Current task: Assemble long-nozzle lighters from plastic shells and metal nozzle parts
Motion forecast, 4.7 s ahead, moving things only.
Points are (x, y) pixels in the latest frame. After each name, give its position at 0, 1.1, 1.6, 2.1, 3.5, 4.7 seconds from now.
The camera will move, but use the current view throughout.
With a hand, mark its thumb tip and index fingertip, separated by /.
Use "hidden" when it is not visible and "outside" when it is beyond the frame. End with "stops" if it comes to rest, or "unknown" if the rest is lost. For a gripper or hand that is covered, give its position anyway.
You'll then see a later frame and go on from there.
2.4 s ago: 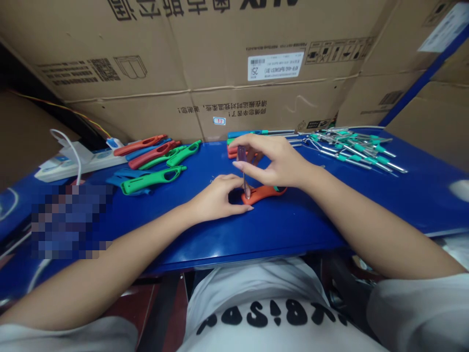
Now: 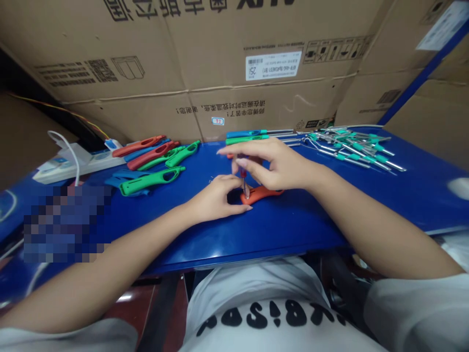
right hand: (238, 164)/(222, 159) (240, 162)/(221, 157) (232, 174)/(226, 163) (235, 168)/(221, 157) (235, 175)/(236, 174) (236, 170)/(228, 168)

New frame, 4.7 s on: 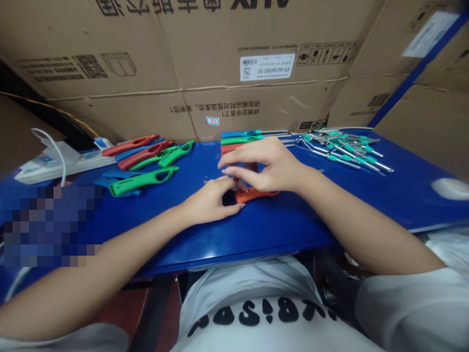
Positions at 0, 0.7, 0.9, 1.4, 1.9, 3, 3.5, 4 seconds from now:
orange long-nozzle lighter: (257, 195) (254, 192) (254, 190) (254, 189) (256, 187) (240, 137) (249, 126) (247, 128)
small screwdriver: (237, 180) (237, 177) (238, 175) (236, 172) (239, 177) (339, 119) hidden hidden
left hand: (242, 204)/(243, 195) (245, 203)/(243, 193) (245, 202)/(243, 193) (245, 203)/(244, 192) (244, 203)/(243, 191) (228, 144)/(228, 140) (231, 131)/(234, 128) (228, 134)/(228, 130)
right hand: (228, 170)/(221, 169) (232, 170)/(225, 169) (231, 173)/(231, 171) (232, 168)/(228, 165) (229, 170)/(227, 166) (323, 122)/(327, 124) (312, 140)/(317, 144) (303, 150)/(307, 150)

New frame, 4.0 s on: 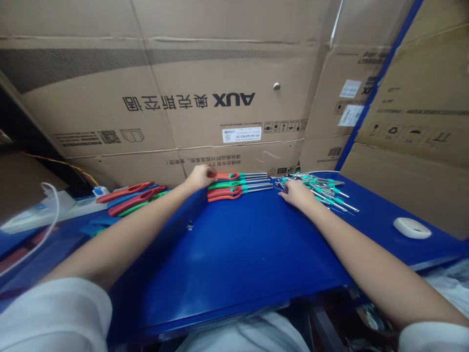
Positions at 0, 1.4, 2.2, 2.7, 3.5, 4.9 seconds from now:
orange-red plastic shell half: (125, 191) (129, 188) (226, 229) (228, 218) (234, 245) (236, 240)
red plastic shell half: hidden hidden (229, 233) (233, 230) (227, 224) (225, 222)
left hand: (216, 180)/(217, 177) (130, 198)/(123, 195) (225, 238)/(229, 225) (222, 239)/(227, 217) (218, 230)/(224, 217) (227, 247)/(229, 239)
right hand: (281, 193)/(285, 193) (273, 187)/(271, 184) (238, 236)/(243, 231) (243, 214)/(241, 215) (242, 237)/(251, 236) (303, 197)/(303, 198)

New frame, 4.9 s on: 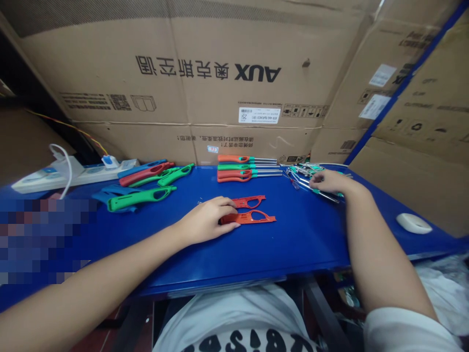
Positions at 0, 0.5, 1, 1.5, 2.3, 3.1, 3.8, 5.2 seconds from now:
metal nozzle with teal collar and wires: (319, 180) (316, 175) (277, 185) (271, 188) (272, 198) (276, 196) (283, 212) (287, 227)
left hand: (238, 224)/(239, 218) (233, 223)/(233, 217) (232, 215)/(224, 201) (235, 202)/(232, 189) (235, 200)/(233, 204) (237, 207)/(238, 204) (236, 211)/(239, 211) (237, 215)/(241, 214)
right hand: (312, 186)/(311, 187) (303, 176)/(306, 175) (272, 188)/(270, 187) (263, 191)/(262, 189) (262, 201)/(262, 204) (267, 202)/(267, 198) (271, 214)/(269, 212) (277, 226)/(274, 227)

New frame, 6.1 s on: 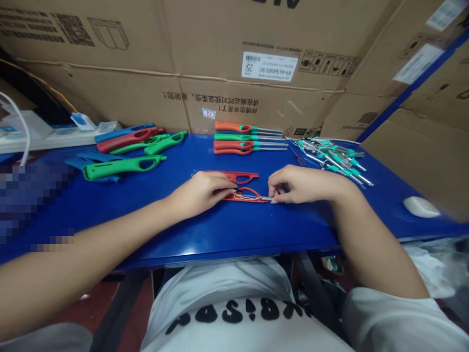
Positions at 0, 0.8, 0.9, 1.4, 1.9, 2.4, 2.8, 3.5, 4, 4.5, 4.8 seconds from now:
metal nozzle with teal collar and wires: (286, 200) (283, 193) (282, 194) (281, 194) (280, 194) (270, 190) (270, 193) (270, 195) (284, 193) stops
left hand: (234, 191)/(239, 191) (239, 192)/(242, 193) (240, 192)/(242, 192) (236, 193)/(240, 196) (232, 202)/(238, 200) (235, 210)/(248, 192) (234, 211)/(246, 197) (235, 206)/(241, 206) (233, 200)/(240, 203) stops
right hand: (275, 202)/(275, 203) (275, 194)/(276, 198) (275, 195)/(276, 198) (275, 196)/(275, 197) (275, 195)/(275, 197) (258, 203)/(253, 199) (258, 207)/(259, 205) (256, 203)/(253, 205) (311, 152)/(308, 148) (330, 155)/(325, 148) (325, 157)/(320, 150)

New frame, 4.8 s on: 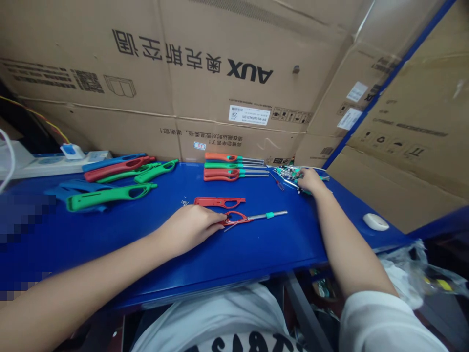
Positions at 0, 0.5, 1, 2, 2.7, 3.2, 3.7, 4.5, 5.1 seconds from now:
orange-red plastic shell half: (229, 220) (229, 221) (229, 221) (229, 222) (226, 222) (222, 224) stops
small teal plastic trigger: hidden hidden hidden (251, 204) (242, 215) (233, 220) (231, 220) stops
left hand: (224, 225)/(226, 226) (221, 224)/(226, 226) (222, 226)/(226, 226) (228, 225)/(232, 217) (224, 228)/(228, 219) stops
right hand: (301, 183)/(296, 177) (291, 177)/(289, 176) (284, 177)/(287, 174) (254, 203)/(253, 200) (249, 216)/(248, 217) (239, 223)/(241, 224) (241, 222)/(242, 227) (237, 222)/(240, 225) (240, 223)/(240, 230)

